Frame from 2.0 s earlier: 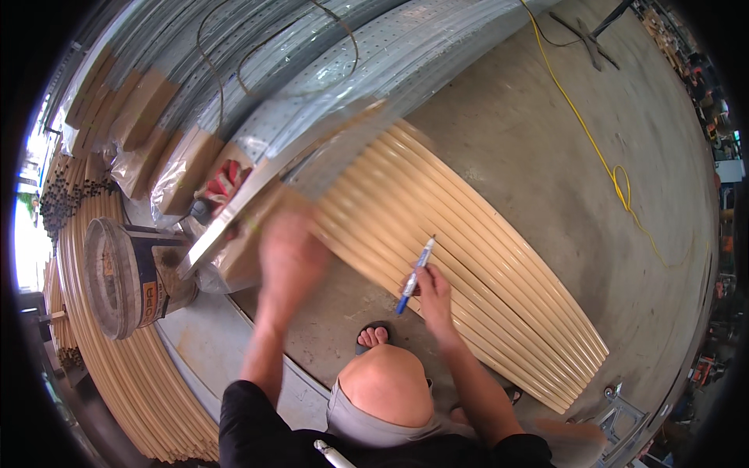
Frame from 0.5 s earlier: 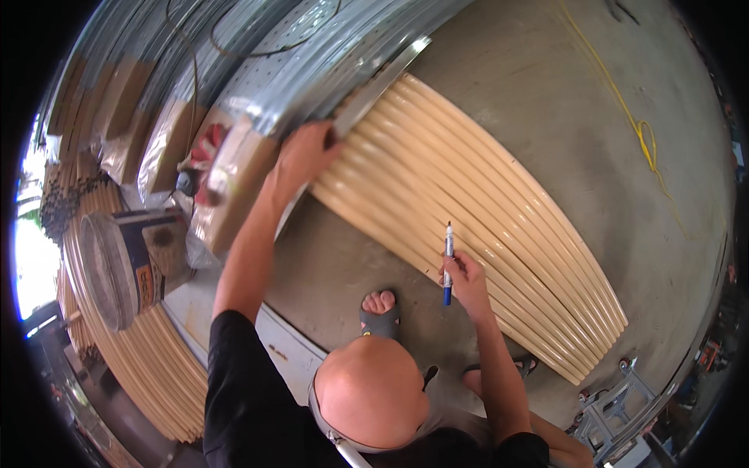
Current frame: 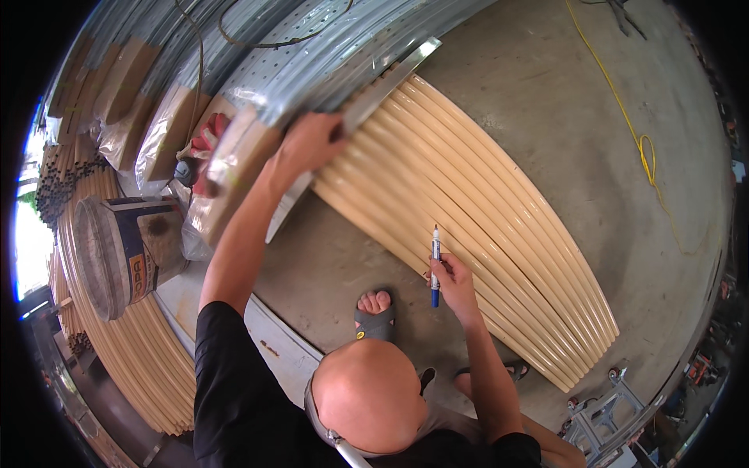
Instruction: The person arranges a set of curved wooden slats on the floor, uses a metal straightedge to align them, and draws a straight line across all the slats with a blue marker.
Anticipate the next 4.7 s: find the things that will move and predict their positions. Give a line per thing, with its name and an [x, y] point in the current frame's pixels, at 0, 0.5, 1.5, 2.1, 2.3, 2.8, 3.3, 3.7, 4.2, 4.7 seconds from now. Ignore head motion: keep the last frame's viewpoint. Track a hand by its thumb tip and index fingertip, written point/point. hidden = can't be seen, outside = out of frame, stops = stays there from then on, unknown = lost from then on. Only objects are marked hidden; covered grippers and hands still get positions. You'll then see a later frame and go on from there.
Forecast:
blue and white marker: [435, 267] [436, 265] [438, 261] [428, 252] [428, 243] [427, 244] [428, 245] [427, 244] [437, 179] [364, 179]
left hand: [343, 143]/[337, 136] [341, 144]/[335, 138] [322, 164]/[362, 113] [320, 165]/[358, 114] [325, 166]/[359, 112] [320, 167]/[358, 115] stops

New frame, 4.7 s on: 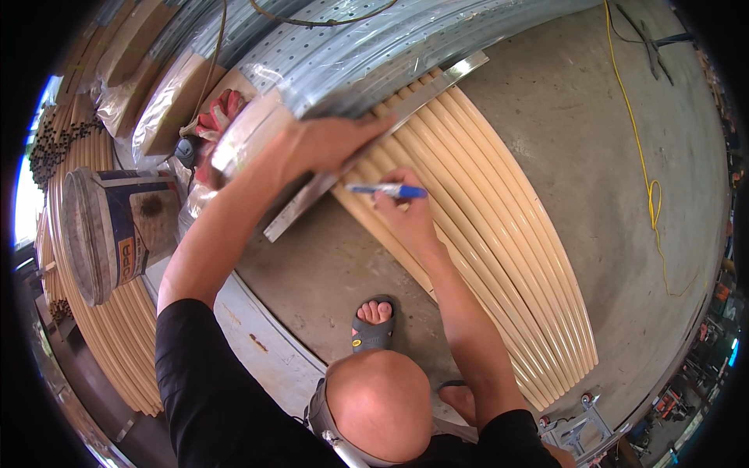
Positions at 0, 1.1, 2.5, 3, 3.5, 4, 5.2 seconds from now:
metal straightedge bar: [366, 136] [374, 135] [466, 212] [473, 228] [476, 230] [478, 234] [486, 239]
blue and white marker: [386, 190] [493, 90] [547, 305] [542, 306] [539, 299] [534, 296] [600, 439]
left hand: [334, 170]/[387, 120] [331, 172]/[382, 124] [462, 224]/[459, 209] [468, 244]/[466, 229] [474, 245]/[469, 228] [476, 249]/[471, 233] [502, 297]/[511, 251]
right hand: [378, 188]/[380, 180] [487, 87]/[488, 82] [558, 304]/[550, 306] [552, 304]/[545, 304] [549, 297]/[540, 296] [544, 291]/[535, 291] [590, 459]/[591, 430]

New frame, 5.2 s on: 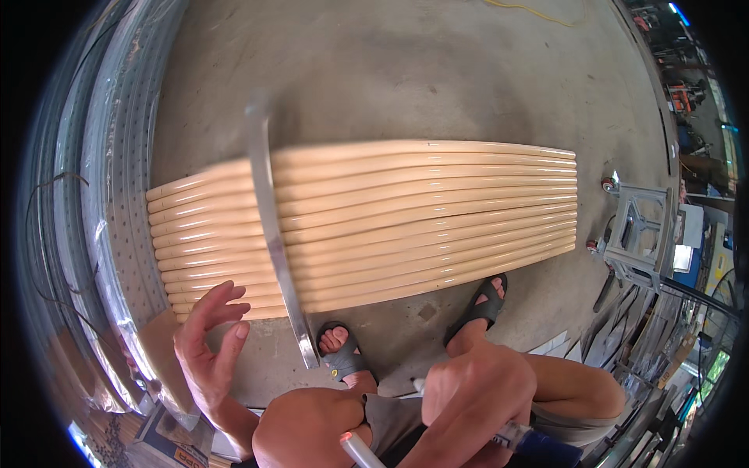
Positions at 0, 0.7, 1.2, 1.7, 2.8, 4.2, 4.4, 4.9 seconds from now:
blue and white marker: [501, 435] [317, 64] [487, 42] [451, 93] hidden [295, 116] stops
left hand: [249, 327]/[224, 286] [270, 360]/[267, 326] [249, 418]/[238, 369] [264, 321]/[263, 277] [282, 283]/[275, 206] stops
right hand: outside [337, 99]/[344, 88] [479, 42]/[477, 37] [493, 123]/[482, 119] outside [272, 133]/[286, 106] stops

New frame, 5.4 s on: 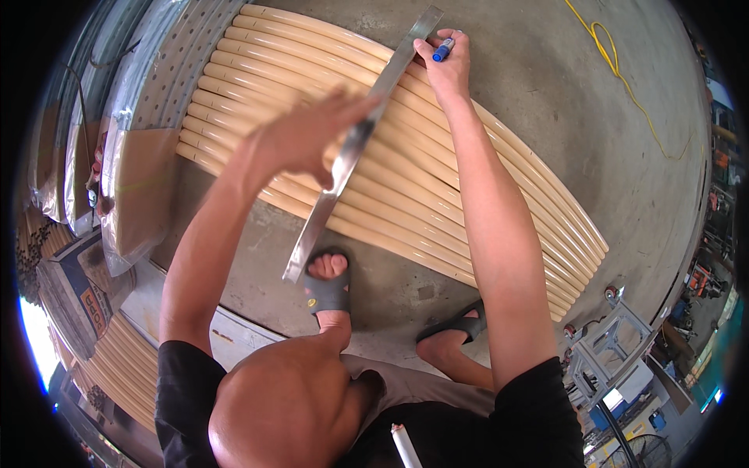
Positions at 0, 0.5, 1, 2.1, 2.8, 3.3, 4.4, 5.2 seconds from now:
metal straightedge bar: [355, 140] [354, 140] [354, 140] [353, 138] [354, 139] [355, 140] [356, 138] [347, 125]
blue and white marker: [445, 48] [443, 49] [444, 49] [459, 64] [411, 143] [339, 279] [488, 76] [593, 266]
right hand: [415, 42]/[439, 33] [416, 41]/[439, 33] [416, 42]/[439, 34] [441, 51]/[449, 41] [393, 141]/[399, 129] [329, 274]/[330, 263] [483, 62]/[480, 62] [583, 265]/[583, 260]

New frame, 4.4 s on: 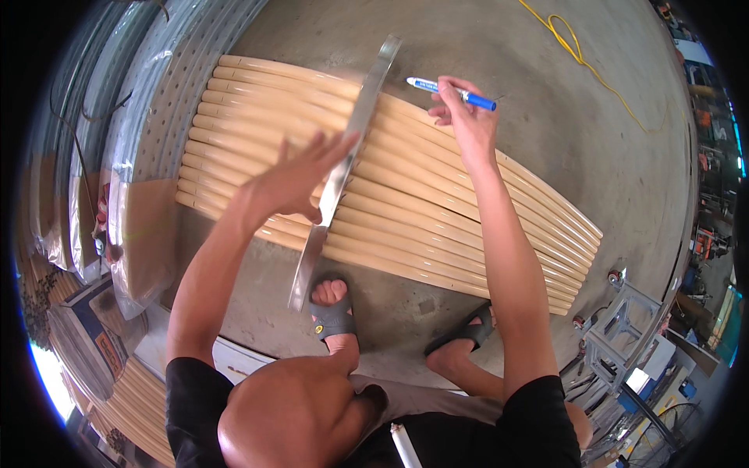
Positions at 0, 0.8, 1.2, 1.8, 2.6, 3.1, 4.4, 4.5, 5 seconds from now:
metal straightedge bar: [341, 171] [337, 161] [447, 197] [470, 213] [469, 209] [470, 213] stops
blue and white marker: [451, 94] [585, 254] [545, 268] [527, 274] [526, 274] [524, 274] [523, 192] [521, 190] [463, 308]
left hand: [311, 217]/[354, 138] [350, 178]/[334, 163] [453, 214]/[439, 200] [472, 225]/[462, 218] [473, 223]/[459, 213] [475, 225]/[461, 214] [467, 229]/[461, 205] stops
right hand: [443, 82]/[442, 81] [575, 255]/[574, 250] [538, 267]/[535, 263] [519, 276]/[515, 272] [517, 276]/[514, 272] [515, 277]/[511, 272] [517, 193]/[521, 180] [515, 192]/[519, 178] [458, 314]/[464, 297]

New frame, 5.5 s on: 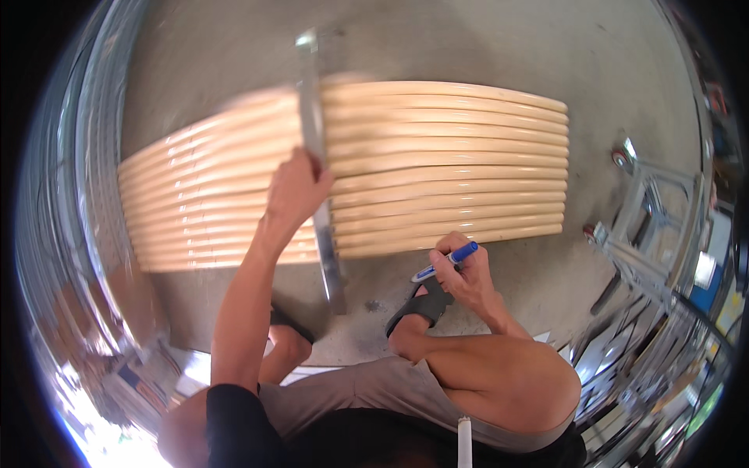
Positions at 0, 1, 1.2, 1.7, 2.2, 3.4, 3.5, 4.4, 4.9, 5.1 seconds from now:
metal straightedge bar: [317, 172] [476, 160] [474, 159] [472, 169] [471, 170] [472, 166] [471, 166] [482, 160] stops
blue and white marker: [445, 262] [469, 284] [475, 284] [474, 287] [470, 287] [472, 288] [471, 287] [544, 135] [530, 131] [521, 203]
left hand: [325, 169]/[308, 162] [498, 165]/[472, 151] [488, 160]/[465, 135] [490, 158]/[462, 133] [492, 159]/[462, 134] [492, 160]/[466, 137] [493, 161]/[466, 137] [492, 161]/[473, 142] [495, 164]/[474, 146] [488, 161]/[464, 140]
right hand: [433, 257]/[434, 253] [465, 287]/[480, 273] [470, 287]/[485, 271] [469, 292]/[486, 272] [464, 294]/[482, 272] [464, 293]/[484, 271] [464, 293]/[484, 271] [548, 131]/[536, 128] [531, 127]/[522, 120] [521, 206]/[518, 197]

